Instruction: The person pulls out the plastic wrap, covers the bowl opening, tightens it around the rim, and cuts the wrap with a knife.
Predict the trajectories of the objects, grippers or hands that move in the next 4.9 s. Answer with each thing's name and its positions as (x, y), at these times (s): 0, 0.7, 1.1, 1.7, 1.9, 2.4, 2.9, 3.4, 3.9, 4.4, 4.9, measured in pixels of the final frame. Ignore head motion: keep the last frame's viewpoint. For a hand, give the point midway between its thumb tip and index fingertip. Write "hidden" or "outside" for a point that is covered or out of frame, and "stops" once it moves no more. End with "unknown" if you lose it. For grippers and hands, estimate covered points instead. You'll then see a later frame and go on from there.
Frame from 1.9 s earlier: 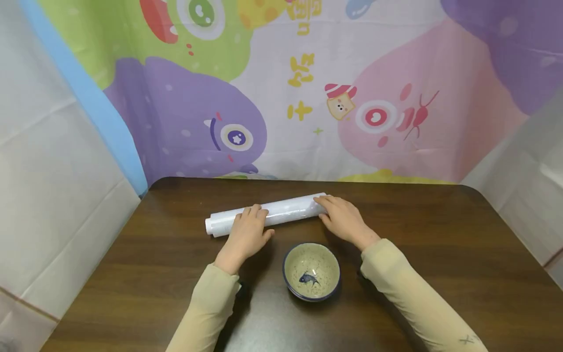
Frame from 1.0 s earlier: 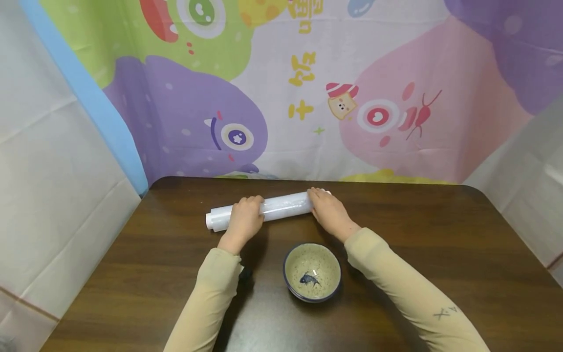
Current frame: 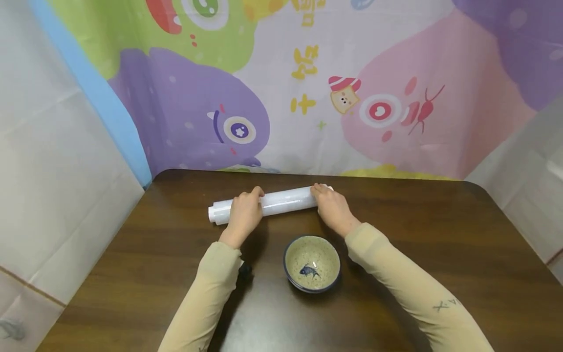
roll of plastic wrap: (270, 203) (287, 207) (295, 210) (304, 214) (306, 215) stops
left hand: (259, 199) (263, 199) (272, 204) (277, 204) (278, 204) (280, 209) (280, 210) (279, 213) (278, 214) stops
right hand: (313, 195) (330, 199) (340, 203) (350, 210) (351, 212) (352, 212) (352, 213) (350, 213) (351, 214) stops

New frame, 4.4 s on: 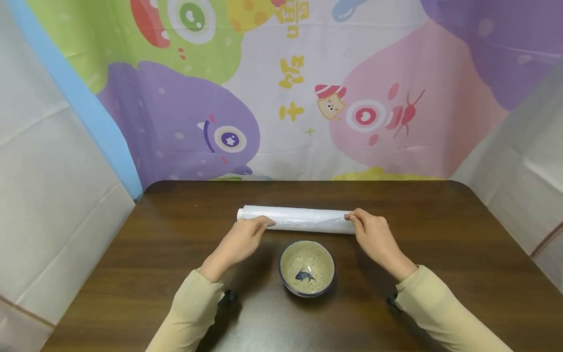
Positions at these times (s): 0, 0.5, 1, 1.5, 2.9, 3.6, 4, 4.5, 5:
left hand: (269, 222) (270, 223) (269, 224) (272, 228) (261, 263) (264, 293) (263, 300) stops
right hand: (342, 215) (345, 216) (349, 213) (354, 216) (369, 247) (367, 272) (363, 285) (362, 292) (357, 284)

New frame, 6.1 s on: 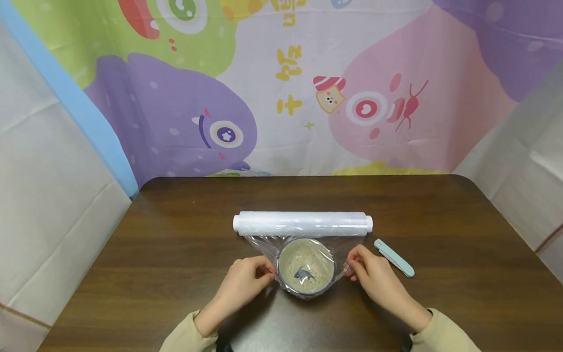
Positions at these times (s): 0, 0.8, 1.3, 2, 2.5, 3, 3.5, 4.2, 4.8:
roll of plastic wrap: (303, 224) (303, 224) (303, 224) (303, 224) (303, 224) (303, 222) (301, 222) (305, 226) (321, 232)
left hand: (272, 269) (271, 260) (266, 259) (276, 256) (279, 262) (286, 267) (284, 265) (282, 266) (278, 261)
right hand: (343, 258) (333, 254) (337, 255) (327, 267) (326, 264) (318, 219) (302, 210) (307, 222) (325, 231)

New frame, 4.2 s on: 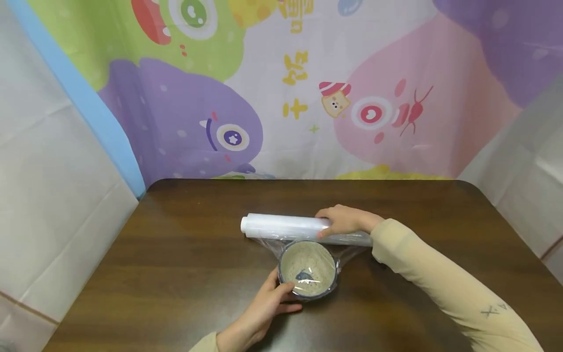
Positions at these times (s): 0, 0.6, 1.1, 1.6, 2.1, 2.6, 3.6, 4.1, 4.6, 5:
roll of plastic wrap: (310, 229) (325, 235) (336, 251) (339, 263) (344, 262) (351, 265) stops
ceramic bowl with blue fish design: (308, 270) (303, 268) (299, 267) (295, 267) (295, 265) (292, 262) stops
left hand: (286, 268) (283, 263) (275, 255) (272, 249) (271, 245) (270, 241) (267, 237) (267, 237) (267, 235) (270, 229)
right hand: (312, 224) (329, 234) (336, 250) (333, 259) (338, 259) (345, 260) (344, 263) (344, 265) (355, 249) (378, 243)

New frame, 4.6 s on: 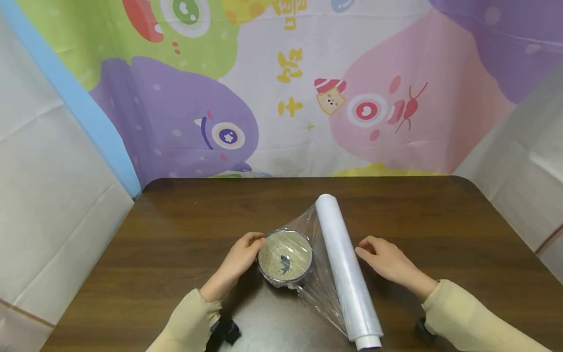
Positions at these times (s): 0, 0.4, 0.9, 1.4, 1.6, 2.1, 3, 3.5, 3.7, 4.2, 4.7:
mint green folding knife: (390, 253) (387, 251) (392, 256) (385, 243) (376, 229) (337, 226) (311, 225) (310, 226) (311, 226) (310, 229) (318, 230)
left hand: (264, 234) (267, 227) (275, 226) (279, 222) (285, 220) (296, 223) stops
right hand: (351, 246) (374, 240) (378, 245) (370, 230) (361, 216) (328, 215) (307, 212) (306, 212) (306, 213) stops

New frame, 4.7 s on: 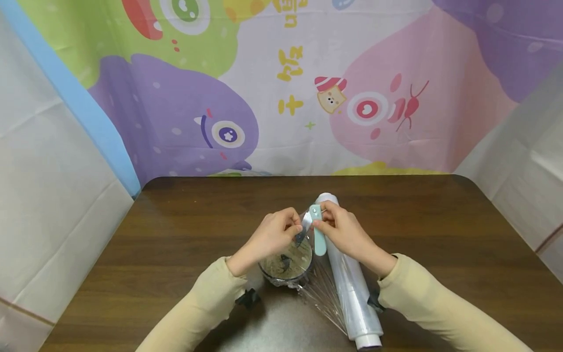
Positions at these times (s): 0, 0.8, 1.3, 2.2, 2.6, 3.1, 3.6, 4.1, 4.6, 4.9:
mint green folding knife: (318, 229) (325, 218) (324, 221) (332, 208) (332, 203) (330, 201) (332, 200) (324, 204) stops
left hand: (297, 225) (293, 214) (296, 207) (287, 195) (295, 205) (307, 204) (299, 207) stops
right hand: (309, 215) (314, 217) (315, 219) (324, 208) (324, 200) (323, 197) (325, 196) (317, 202) (315, 205) (314, 206)

